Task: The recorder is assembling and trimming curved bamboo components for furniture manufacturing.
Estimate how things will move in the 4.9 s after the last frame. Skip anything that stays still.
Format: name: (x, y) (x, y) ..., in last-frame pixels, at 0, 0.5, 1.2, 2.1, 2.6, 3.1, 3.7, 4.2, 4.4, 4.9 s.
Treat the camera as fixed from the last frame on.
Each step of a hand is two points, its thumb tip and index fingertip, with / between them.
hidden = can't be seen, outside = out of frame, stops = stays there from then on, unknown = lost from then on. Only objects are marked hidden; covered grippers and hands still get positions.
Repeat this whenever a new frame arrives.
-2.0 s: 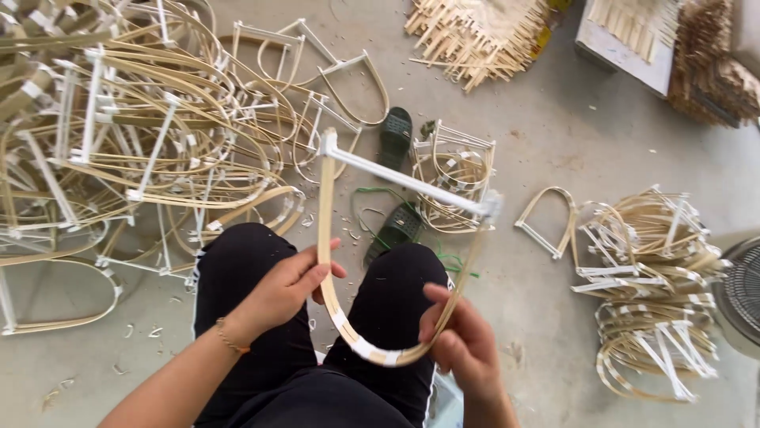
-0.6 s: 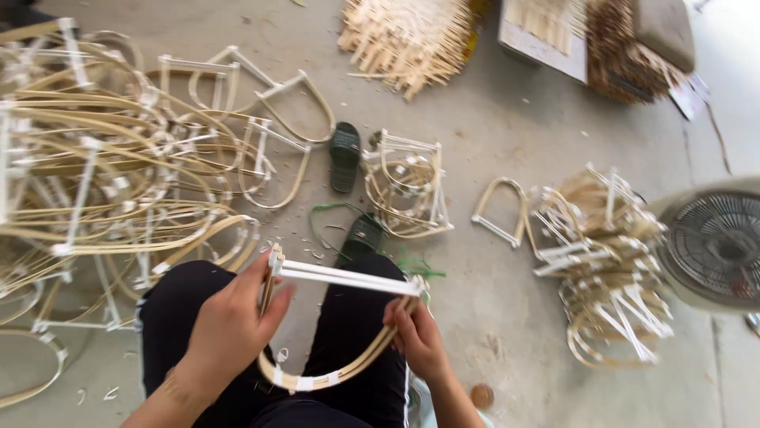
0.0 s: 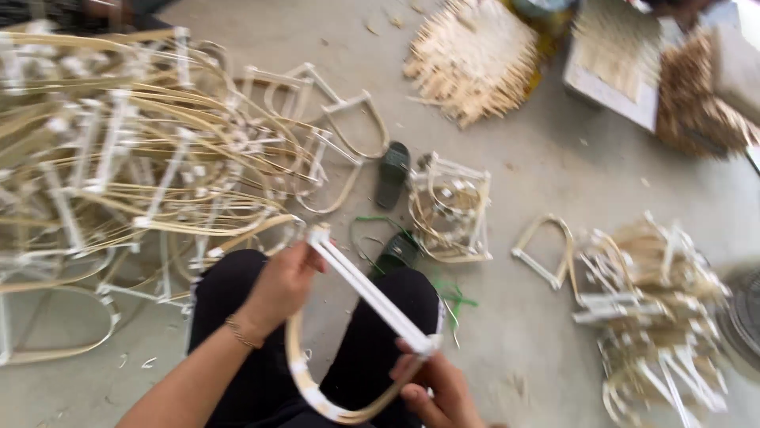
U-shaped bamboo frame with white crossbar: (356, 327) (267, 325) (353, 363) (379, 329) (325, 338) hidden hidden hidden hidden hidden
U-shaped bamboo frame with white crossbar: (450, 215) (450, 215) (450, 215) (450, 215) (450, 215) (450, 215) (441, 211) (461, 203) (404, 205) (363, 216)
red-handled pruning shears: hidden (423, 377) (443, 360) (408, 322) (414, 287) (465, 337) hidden hidden hidden hidden
left hand: (317, 253)/(328, 247) (276, 265)/(286, 264) (378, 310)/(394, 305) (363, 298)/(367, 300) (352, 280)/(366, 273) (127, 190)/(77, 168) (242, 275)/(229, 264) (282, 263)/(273, 253) (393, 275)/(384, 248) (328, 262)/(331, 254)
right hand: (413, 379)/(412, 342) (418, 381)/(443, 390) (432, 397)/(427, 367) (406, 347)/(404, 321) (408, 326)/(408, 308) (445, 353)/(446, 357) (429, 236)/(442, 218) (458, 265)/(457, 263) (416, 282)/(414, 277) (412, 276)/(438, 252)

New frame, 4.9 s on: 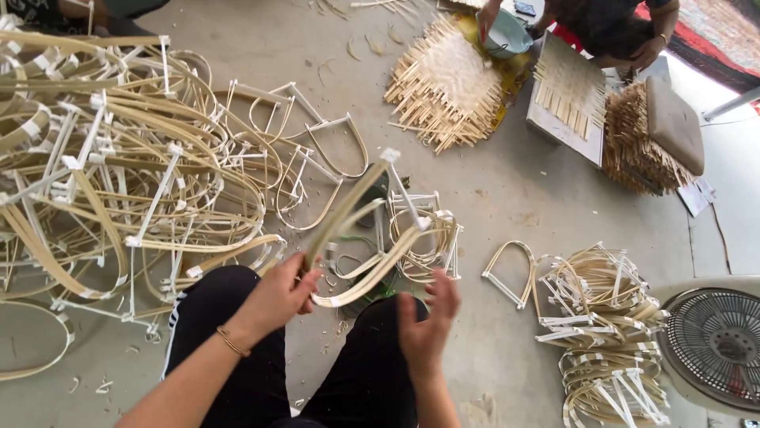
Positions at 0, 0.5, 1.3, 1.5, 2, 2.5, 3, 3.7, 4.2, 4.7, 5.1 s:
U-shaped bamboo frame with white crossbar: (368, 232) (369, 293) (361, 320) (361, 317) (307, 360) (292, 376) (307, 376) (276, 338) (326, 362) outside outside
red-handled pruning shears: hidden hidden hidden hidden hidden hidden hidden (378, 383) (401, 395) (376, 410) (377, 401)
left hand: (319, 276)/(319, 269) (317, 273)/(314, 260) (319, 265)/(328, 260) (316, 255)/(326, 249) (338, 317)/(349, 294) (345, 425)/(350, 412) outside (215, 301)/(237, 280) (318, 330)/(332, 322) (338, 376)/(354, 373) (336, 371)/(351, 372)
right hand: (402, 292)/(427, 268) (419, 320)/(411, 295) (386, 399)/(392, 340) (388, 393)/(392, 337) (464, 364)/(405, 358) (383, 389)/(381, 418) outside (362, 387)/(393, 399) (392, 406)/(387, 403) outside/(376, 395) outside/(374, 386)

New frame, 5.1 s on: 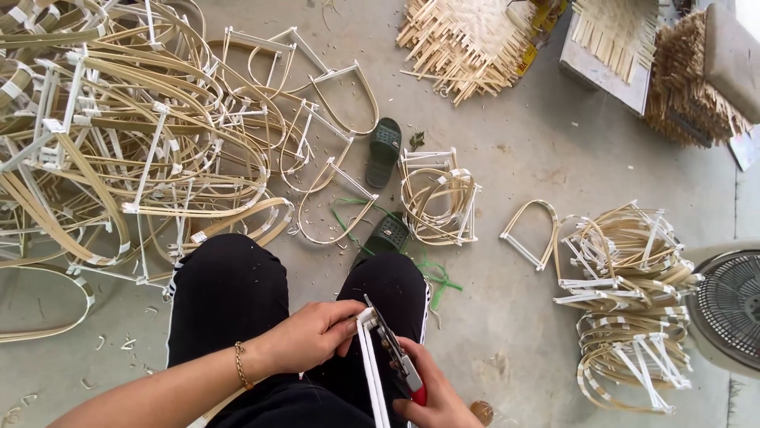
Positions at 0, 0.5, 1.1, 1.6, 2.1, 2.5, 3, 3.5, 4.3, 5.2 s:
U-shaped bamboo frame with white crossbar: (338, 380) (331, 378) (338, 374) (336, 378) (277, 299) (284, 373) (318, 384) (304, 387) (306, 393) (296, 381)
red-handled pruning shears: (398, 353) (382, 344) (394, 343) (396, 351) (401, 286) (387, 298) (380, 355) (395, 348) (381, 354) (421, 303)
left hand: (358, 325)/(373, 326) (348, 320)/(363, 317) (360, 318)/(371, 321) (361, 328)/(376, 331) (268, 242)/(275, 203) (351, 318)/(364, 289) (346, 320)/(335, 333) (338, 318)/(349, 315) (340, 329)/(356, 320) (332, 302)/(350, 291)
right hand: (400, 404)/(395, 339) (380, 378)/(377, 347) (394, 386)/(390, 351) (389, 373)/(393, 373) (368, 315)/(371, 290) (366, 343)/(362, 318) (393, 380)/(400, 345) (389, 400)/(386, 342) (391, 402)/(387, 332) (409, 339)/(407, 310)

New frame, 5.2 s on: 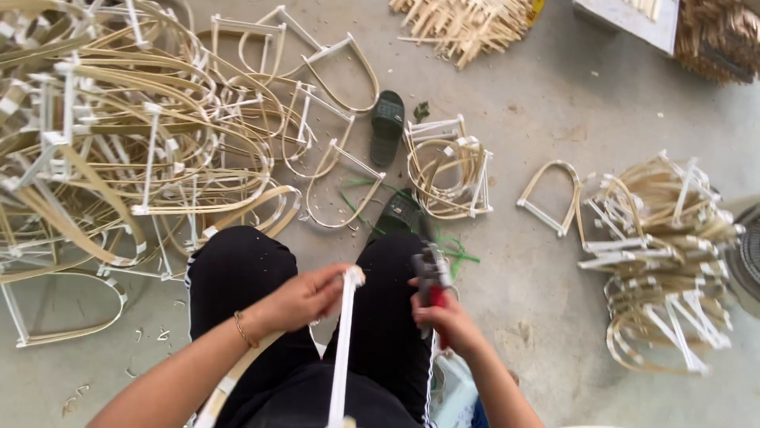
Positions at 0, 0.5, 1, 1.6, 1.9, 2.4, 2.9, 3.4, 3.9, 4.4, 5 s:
U-shaped bamboo frame with white crossbar: (309, 363) (293, 221) hidden hidden hidden hidden hidden hidden hidden hidden hidden
U-shaped bamboo frame with white crossbar: (450, 175) (450, 175) (450, 175) (443, 177) (463, 152) (276, 198) (325, 240) (347, 244) (314, 238) (403, 252) (418, 271)
left hand: (339, 284)/(356, 272) (208, 155)/(223, 154) (143, 202)/(119, 179) (251, 246)/(236, 236) (261, 237)/(249, 227) (304, 235)/(307, 220) (317, 254)/(320, 233) (317, 255)/(323, 220) (314, 265)/(330, 236) (342, 339)/(343, 314) (357, 371)/(354, 339)
right hand: (422, 316)/(419, 288) (424, 326)/(432, 327) (426, 279)/(437, 266) (418, 222)/(417, 218) (460, 231)/(468, 234) (428, 317)/(458, 265) (426, 318)/(435, 285) (440, 329)/(458, 292) (419, 346)/(452, 298) (463, 285)/(465, 255) (449, 287)/(451, 254)

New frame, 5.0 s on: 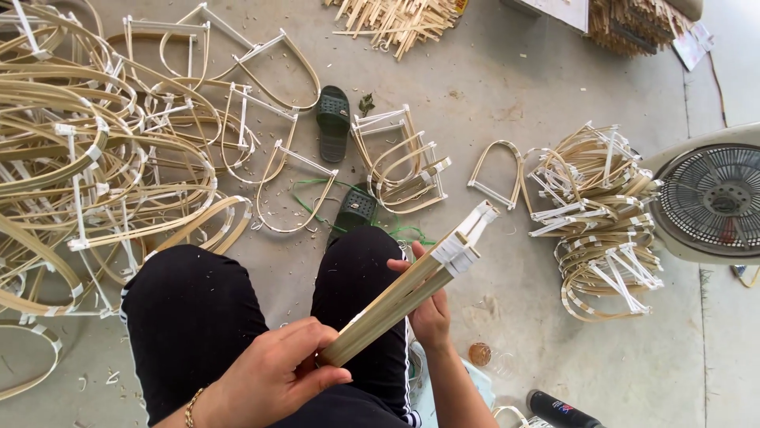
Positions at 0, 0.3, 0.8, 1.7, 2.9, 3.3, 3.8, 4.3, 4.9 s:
U-shaped bamboo frame with white crossbar: (404, 291) (389, 277) (321, 277) (257, 369) (274, 326) (140, 291) (219, 308) (278, 350) (311, 364)
red-handled pruning shears: hidden hidden hidden hidden (390, 326) (383, 324) (377, 310) (408, 311) (366, 332)
left hand: (345, 382)/(338, 351) (325, 354)/(317, 330) (240, 219)/(247, 223) (339, 380)/(326, 379) (240, 311)/(256, 276) (151, 254)/(177, 246) (265, 281)/(281, 285) (301, 286)/(317, 277) (302, 301)/(316, 295)
right hand: (421, 280)/(419, 247) (413, 279)/(406, 255) (364, 337)/(376, 297) (369, 374)/(366, 394) (381, 322)/(400, 316) (381, 340)/(399, 334) (360, 333)/(396, 313) (400, 326)/(394, 320) (373, 380)/(363, 315)

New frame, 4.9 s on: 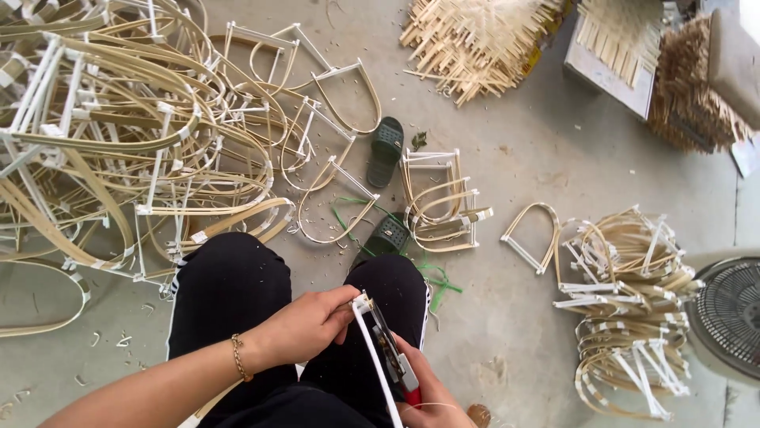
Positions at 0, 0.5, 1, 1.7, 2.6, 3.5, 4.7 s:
U-shaped bamboo frame with white crossbar: (344, 374) (329, 370) (329, 369) hidden hidden hidden hidden
U-shaped bamboo frame with white crossbar: (451, 224) (451, 224) (451, 224) (451, 224) (435, 221) (337, 211) (369, 216)
red-handled pruning shears: (394, 357) (395, 349) (380, 337) (426, 344) hidden hidden hidden
left hand: (352, 312)/(364, 309) (350, 311)/(356, 317) (347, 309)/(357, 311) (72, 154)/(29, 139) (234, 250)/(216, 232) (271, 219)/(280, 204) (279, 228)/(285, 199)
right hand: (394, 406)/(393, 340) (393, 399)/(394, 341) (380, 380)/(376, 326) (415, 342)/(420, 345) (472, 230)/(466, 223) (496, 374)/(488, 362) unknown

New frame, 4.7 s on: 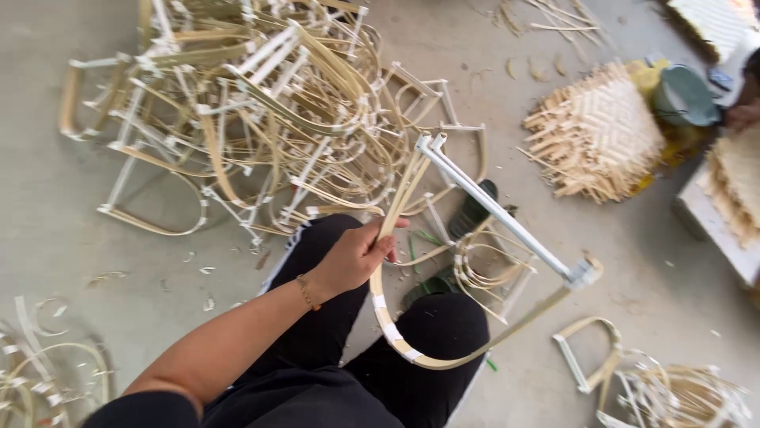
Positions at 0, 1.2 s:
U-shaped bamboo frame with white crossbar: (469, 262) (489, 338)
left hand: (393, 241)/(405, 219) (419, 307)/(432, 306)

